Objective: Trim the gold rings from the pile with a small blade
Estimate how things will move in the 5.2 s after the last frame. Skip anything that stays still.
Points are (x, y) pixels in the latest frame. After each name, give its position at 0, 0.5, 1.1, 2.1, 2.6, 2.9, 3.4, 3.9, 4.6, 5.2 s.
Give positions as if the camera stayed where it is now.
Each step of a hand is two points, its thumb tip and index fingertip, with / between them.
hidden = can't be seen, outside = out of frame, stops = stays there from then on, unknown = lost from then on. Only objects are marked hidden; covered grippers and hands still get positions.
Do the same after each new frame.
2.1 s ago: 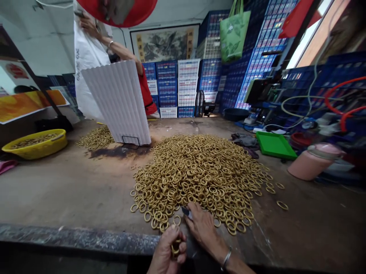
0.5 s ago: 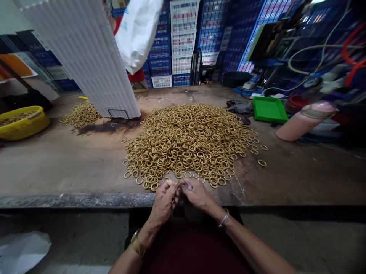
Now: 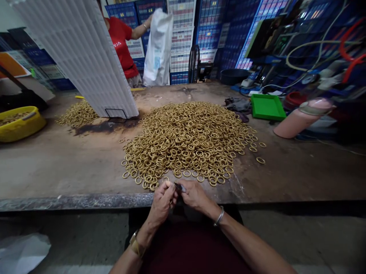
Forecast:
small trimming blade: (181, 188) (186, 176) (189, 178) (186, 181) (183, 190) (182, 185) (176, 172) (185, 172) (188, 172) (187, 175)
left hand: (174, 185)/(174, 193) (178, 215)/(178, 224) (189, 225)/(192, 223) (176, 189)/(178, 197) (175, 187)/(177, 194) (175, 191)/(177, 199) (169, 188)/(172, 188) (171, 180)/(171, 181) (178, 177)/(179, 182) (177, 178)/(178, 184)
right hand: (182, 189)/(179, 193) (189, 179)/(188, 175) (190, 181)/(186, 178) (178, 185)/(181, 188) (183, 193)/(181, 196) (186, 189)/(181, 187) (178, 174)/(176, 170) (182, 174)/(182, 174) (180, 173)/(182, 179) (183, 177)/(182, 181)

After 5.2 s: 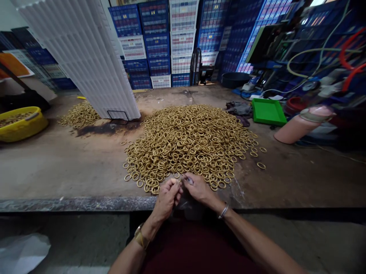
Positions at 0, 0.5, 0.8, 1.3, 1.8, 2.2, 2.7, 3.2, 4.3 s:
small trimming blade: (188, 180) (183, 182) (189, 176) (187, 178) (186, 178) (186, 178) (184, 185) (182, 188) (179, 179)
small bunch of gold rings: (177, 190) (177, 189) (172, 195) (172, 194) (173, 192) (174, 194) (174, 192) (174, 192) (166, 198)
left hand: (179, 183)/(180, 188) (179, 184)/(180, 192) (174, 181)/(176, 186) (175, 183)/(173, 183) (176, 184)/(175, 186) (176, 185)/(177, 188) (176, 185)/(175, 187) (176, 188)/(176, 190) (169, 186)/(169, 188)
right hand: (185, 181)/(183, 185) (187, 185)/(183, 186) (181, 178)/(183, 185) (180, 181)/(180, 183) (178, 179)/(181, 185) (178, 180)/(179, 185) (182, 187)/(180, 190) (183, 191)/(180, 194) (182, 183)/(182, 177)

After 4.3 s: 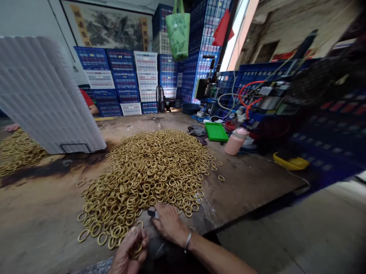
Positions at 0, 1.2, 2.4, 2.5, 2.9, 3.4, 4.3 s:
small trimming blade: (153, 214) (160, 212) (156, 211) (153, 201) (154, 200) (159, 207) (158, 208)
small bunch of gold rings: (136, 249) (146, 237) (134, 246) (133, 251) (134, 248) (137, 244) (144, 237)
gold ring: hidden (149, 224) (139, 225) hidden hidden hidden hidden
left hand: (139, 230)/(139, 232) (148, 224)/(150, 232) (137, 229)/(139, 235) (133, 228)/(137, 234) (137, 230)/(138, 227) (143, 214)/(144, 212) (147, 221)/(150, 224)
right hand: (156, 219)/(156, 211) (152, 219)/(154, 221) (158, 214)/(153, 211) (157, 206)/(154, 198) (160, 204)/(155, 201) (153, 209)/(153, 211) (149, 214)/(152, 216)

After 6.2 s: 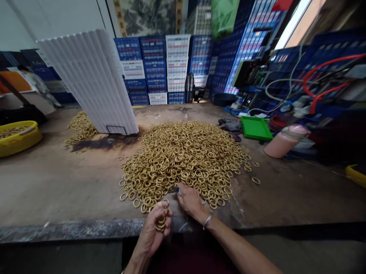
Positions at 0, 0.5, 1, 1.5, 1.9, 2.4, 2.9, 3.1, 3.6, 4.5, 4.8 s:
small trimming blade: (178, 190) (181, 189) (191, 188) (189, 195) (187, 203) (181, 196) (171, 190) (173, 190) (183, 198) (186, 197) (187, 195)
small bunch of gold rings: (161, 223) (165, 215) (175, 203) (178, 213) (177, 216) (176, 220) (167, 229) (166, 227) (170, 211) (174, 215) (172, 220)
gold ring: hidden hidden (180, 190) (180, 201) (179, 204) (179, 210) hidden hidden hidden hidden hidden
left hand: (164, 207)/(166, 205) (170, 199)/(169, 203) (178, 192)/(180, 193) (181, 200)/(181, 209) (179, 202)/(180, 209) (177, 209)/(179, 217) (171, 212)/(172, 212) (169, 211)/(170, 214) (172, 199)/(173, 198) (177, 202)/(177, 207) (176, 204)/(176, 209)
right hand: (181, 193)/(178, 191) (181, 190)/(178, 191) (182, 191)/(182, 193) (180, 197)/(183, 203) (185, 205)/(183, 209) (185, 202)/(180, 199) (175, 193)/(172, 187) (176, 193)/(174, 188) (178, 200)/(177, 201) stops

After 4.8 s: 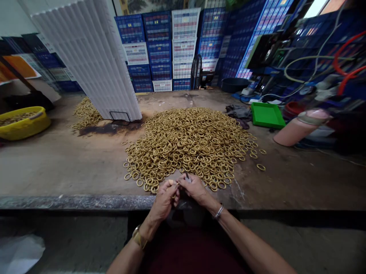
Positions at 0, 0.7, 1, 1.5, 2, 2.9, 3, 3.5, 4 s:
small trimming blade: (188, 177) (180, 188) (178, 188) (184, 176) (184, 178) (185, 178) (185, 178) (183, 177) (186, 181)
small bunch of gold rings: (173, 198) (171, 195) (169, 196) (167, 195) (166, 197) (168, 200) (168, 200) (167, 192) (166, 192)
left hand: (177, 184)/(176, 189) (174, 183)/(173, 188) (172, 183)/(172, 189) (170, 183)/(170, 187) (169, 183)/(169, 187) (170, 185)/(170, 186) (170, 185)/(170, 186) (175, 187)/(176, 189) (173, 186)/(174, 190)
right hand: (178, 180)/(179, 183) (182, 190)/(178, 191) (182, 190)/(179, 191) (176, 178)/(177, 186) (175, 183)/(175, 185) (175, 183)/(176, 184) (174, 183)/(176, 184) (175, 181)/(177, 185) (180, 182)/(180, 187)

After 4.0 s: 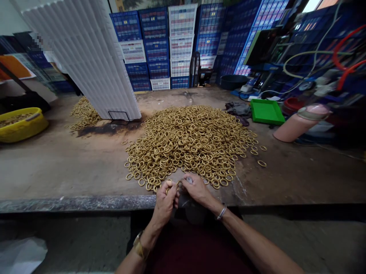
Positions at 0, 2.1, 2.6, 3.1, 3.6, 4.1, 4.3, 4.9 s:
small trimming blade: (188, 180) (190, 172) stops
right hand: (182, 181)/(182, 185) (186, 178)/(180, 175) (185, 181)/(183, 178) (180, 174)/(185, 177) (180, 173)/(183, 180) (182, 174)/(184, 181) (182, 174)/(184, 178) (181, 174)/(184, 182)

